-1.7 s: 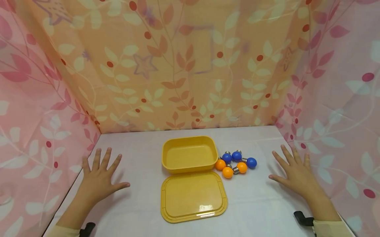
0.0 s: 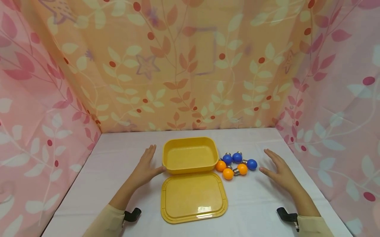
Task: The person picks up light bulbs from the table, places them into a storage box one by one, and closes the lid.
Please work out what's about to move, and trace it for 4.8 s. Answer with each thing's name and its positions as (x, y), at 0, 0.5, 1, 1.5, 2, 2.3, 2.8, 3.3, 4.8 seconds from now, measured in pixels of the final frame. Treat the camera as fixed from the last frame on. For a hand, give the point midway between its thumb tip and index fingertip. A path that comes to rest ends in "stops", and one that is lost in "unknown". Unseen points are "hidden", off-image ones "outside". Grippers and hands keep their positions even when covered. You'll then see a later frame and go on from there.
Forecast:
blue light bulb: (251, 165) (251, 165) (251, 165) (253, 164) (253, 155) (245, 149) (233, 142) (220, 138) (182, 151)
left hand: (159, 157) (167, 160) stops
right hand: (262, 160) (257, 162) (251, 164) (254, 164) (254, 155) (247, 149) (234, 143) (220, 138) (181, 150)

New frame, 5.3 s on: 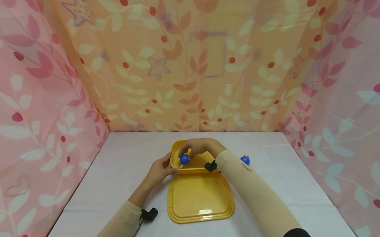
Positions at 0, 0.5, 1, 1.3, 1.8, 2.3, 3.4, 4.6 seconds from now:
blue light bulb: (245, 160) (245, 160) (245, 160) (245, 160) (245, 160) (245, 160) (244, 160) (246, 151)
right hand: (183, 159) (183, 161) (185, 154) (194, 151) (216, 151) (233, 152) (246, 159) (251, 153)

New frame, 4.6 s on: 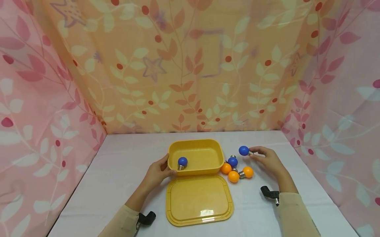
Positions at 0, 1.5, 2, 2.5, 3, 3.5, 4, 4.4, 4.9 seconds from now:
blue light bulb: (245, 151) (224, 140) (213, 139) (204, 137) (196, 140) (188, 146) (181, 152) (178, 154) (184, 153)
right hand: (250, 153) (229, 140) (217, 137) (207, 135) (198, 138) (190, 143) (182, 149) (179, 152) (179, 151)

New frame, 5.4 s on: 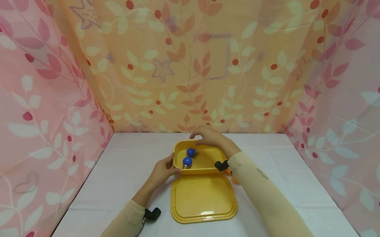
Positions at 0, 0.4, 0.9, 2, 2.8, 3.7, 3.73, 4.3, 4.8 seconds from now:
orange light bulb: (253, 174) (253, 174) (253, 174) (253, 174) (252, 174) (253, 172) (253, 172) (247, 159) (232, 144)
right hand: (192, 142) (206, 142) (229, 150) (251, 168) (254, 173) (254, 173) (254, 173) (248, 160) (233, 144)

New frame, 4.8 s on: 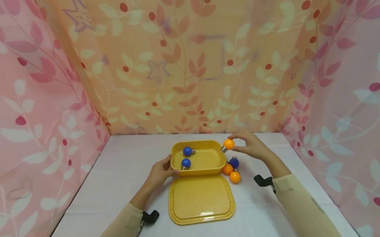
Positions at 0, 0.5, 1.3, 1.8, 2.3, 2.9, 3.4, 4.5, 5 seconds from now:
orange light bulb: (228, 144) (214, 138) (200, 147) (195, 155) (193, 159) stops
right hand: (229, 144) (214, 137) (199, 147) (195, 154) (193, 157) (191, 157) (204, 148) (236, 163) (239, 171)

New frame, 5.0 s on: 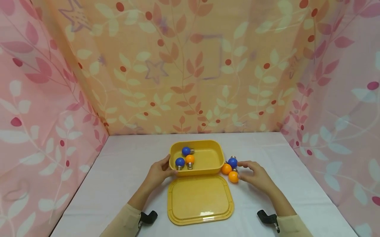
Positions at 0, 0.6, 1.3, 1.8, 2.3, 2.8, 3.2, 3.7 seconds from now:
orange light bulb: (233, 176) (233, 176) (233, 176) (234, 174) (236, 166) (227, 152) (215, 142) (205, 144)
right hand: (237, 171) (236, 175) (234, 176) (234, 174) (237, 167) (227, 151) (214, 142) (205, 144)

